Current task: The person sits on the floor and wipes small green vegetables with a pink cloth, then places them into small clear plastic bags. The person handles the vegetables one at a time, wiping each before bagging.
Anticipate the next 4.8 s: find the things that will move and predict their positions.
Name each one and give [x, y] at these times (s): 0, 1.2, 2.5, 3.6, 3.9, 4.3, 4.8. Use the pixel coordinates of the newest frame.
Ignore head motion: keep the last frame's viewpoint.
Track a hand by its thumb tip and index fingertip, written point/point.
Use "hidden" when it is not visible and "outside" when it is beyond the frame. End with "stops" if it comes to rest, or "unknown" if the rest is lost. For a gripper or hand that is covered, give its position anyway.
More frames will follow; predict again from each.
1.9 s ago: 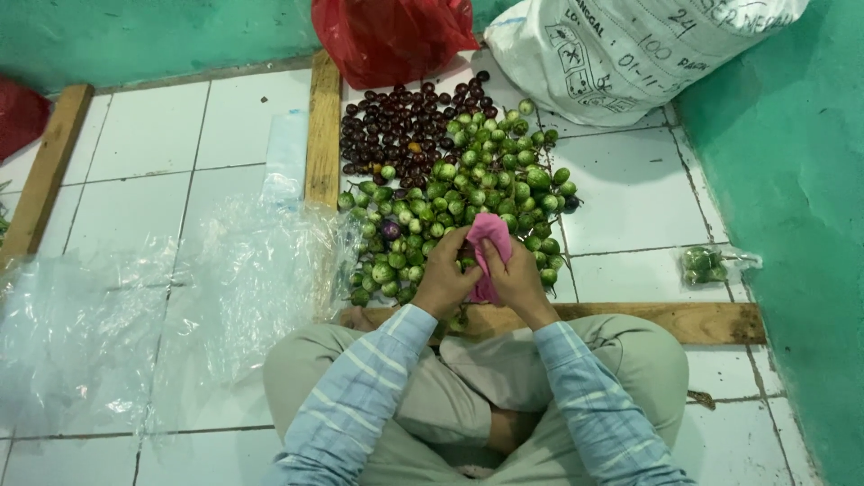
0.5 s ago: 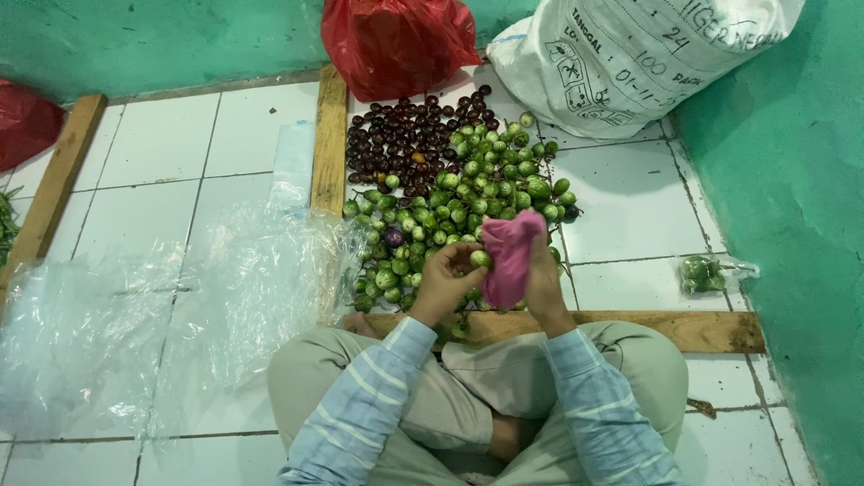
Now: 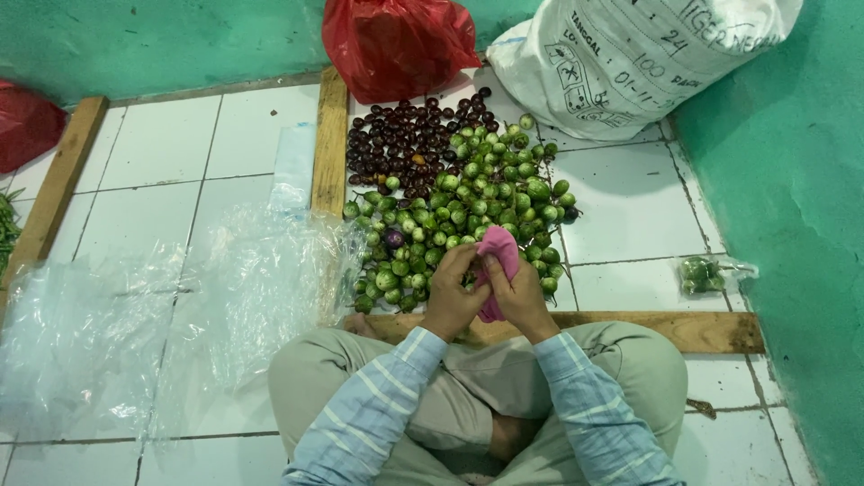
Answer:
pink cloth: [495, 267] [505, 263] [482, 271] [491, 270] [504, 267] [485, 310] [480, 338]
small round green eggplant: [474, 274] [470, 249] [468, 268] [475, 280] [481, 282] [433, 310] [434, 331]
left hand: [486, 279]/[487, 249] [468, 257]/[468, 236] [475, 257]/[478, 248] [483, 268]/[486, 269] [489, 280]/[488, 270] [441, 313]/[431, 300] [427, 317]/[420, 323]
right hand: [485, 259]/[483, 270] [521, 241]/[498, 249] [483, 258]/[472, 274] [487, 254]/[483, 256] [500, 253]/[498, 254] [484, 333]/[493, 303] [482, 342]/[487, 316]

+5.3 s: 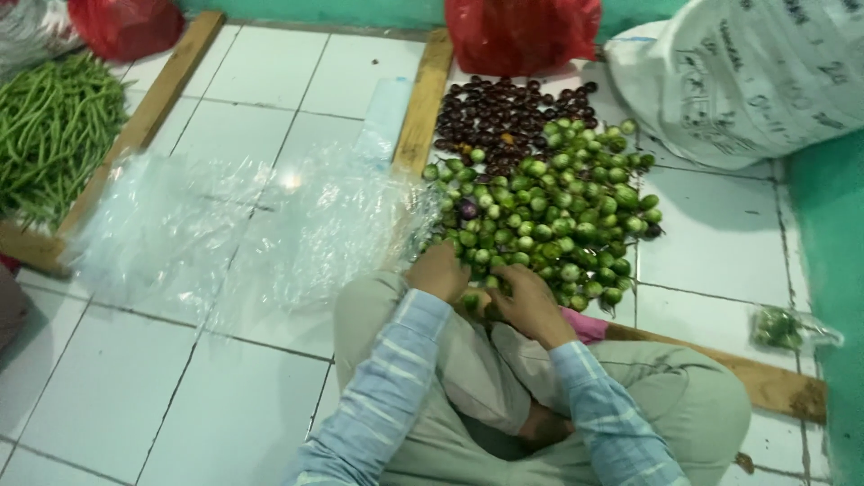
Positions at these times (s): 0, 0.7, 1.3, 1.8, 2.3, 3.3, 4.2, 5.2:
small clear plastic bag: hidden [385, 219] [443, 198] [534, 206] [531, 205] [534, 224] [525, 220] [512, 204]
small round green eggplant: [510, 314] [510, 314] [510, 314] [510, 314] [510, 314] [510, 314] [514, 310] [522, 200]
left hand: [467, 270]/[451, 258] [363, 243]/[347, 240] [406, 250]/[414, 206] [536, 226]/[534, 231] [515, 220]/[525, 207] [517, 224]/[530, 202] [512, 200]/[521, 191] [512, 189]/[517, 182]
right hand: [492, 289]/[492, 271] [376, 235]/[389, 232] [456, 196]/[458, 201] [553, 233]/[549, 226] [533, 255]/[540, 235] [564, 225]/[556, 226] [513, 312]/[518, 320] [523, 205]/[518, 189]

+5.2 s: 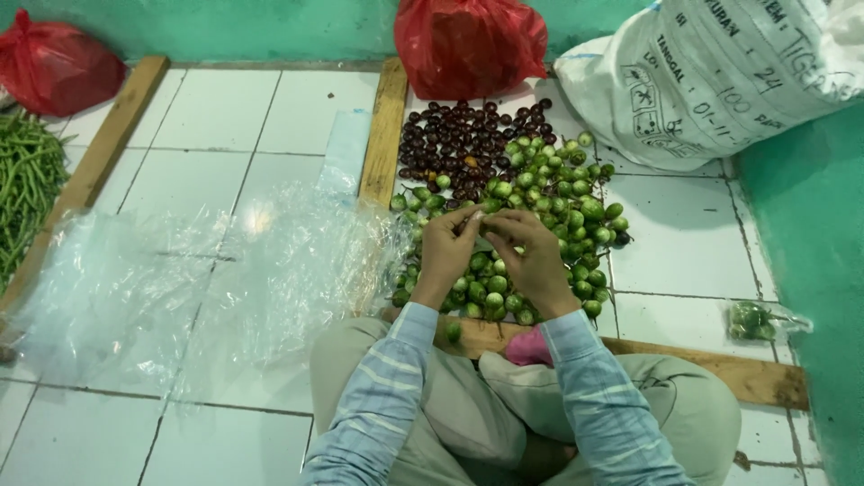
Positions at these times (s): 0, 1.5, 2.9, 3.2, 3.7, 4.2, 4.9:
small clear plastic bag: [479, 229] [482, 227] [504, 246] [509, 241] [519, 279] [545, 271] [513, 283]
left hand: [478, 215]/[482, 206] [463, 209]/[466, 205] [514, 255]/[525, 244] [502, 256]/[512, 275] [510, 280]/[512, 286] [535, 274]/[547, 265] [517, 272]/[533, 257]
right hand: [491, 231]/[483, 215] [457, 324]/[458, 310] [532, 205]/[516, 190] [537, 228]/[513, 201] [539, 269]/[518, 273] [513, 306]/[487, 301] [527, 276]/[520, 262]

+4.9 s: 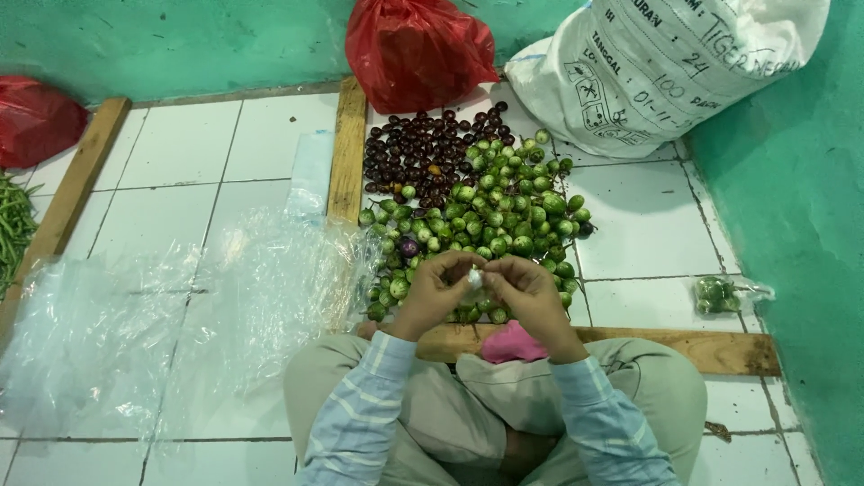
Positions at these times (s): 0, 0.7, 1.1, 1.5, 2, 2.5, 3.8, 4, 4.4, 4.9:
small clear plastic bag: [474, 286] [490, 287] [492, 292] [477, 295] [483, 299] [491, 273] [706, 260] stops
left hand: [476, 276]/[489, 259] [484, 282]/[489, 271] [492, 274]/[495, 269] [480, 273]/[480, 280] [489, 267]/[493, 277] [481, 257]/[485, 260] [689, 263]/[671, 246] [695, 267]/[672, 249] [687, 281]/[661, 263] [593, 297]/[593, 285]
right hand: [486, 278]/[479, 265] [480, 289]/[485, 266] [500, 280]/[503, 260] [483, 285]/[484, 273] [492, 275]/[493, 271] [495, 288]/[497, 264] [713, 267]/[741, 273] [713, 272]/[730, 268] [703, 285]/[708, 270] [626, 267]/[644, 258]

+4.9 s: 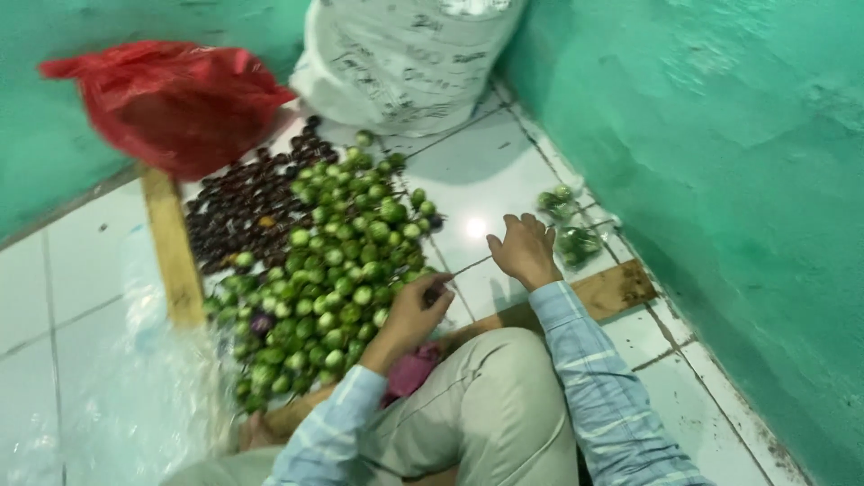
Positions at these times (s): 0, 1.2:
pink cloth: [409, 373] [373, 342]
left hand: [450, 295]/[452, 278] [355, 366]/[352, 353]
right hand: [489, 238]/[506, 219] [374, 365]/[364, 331]

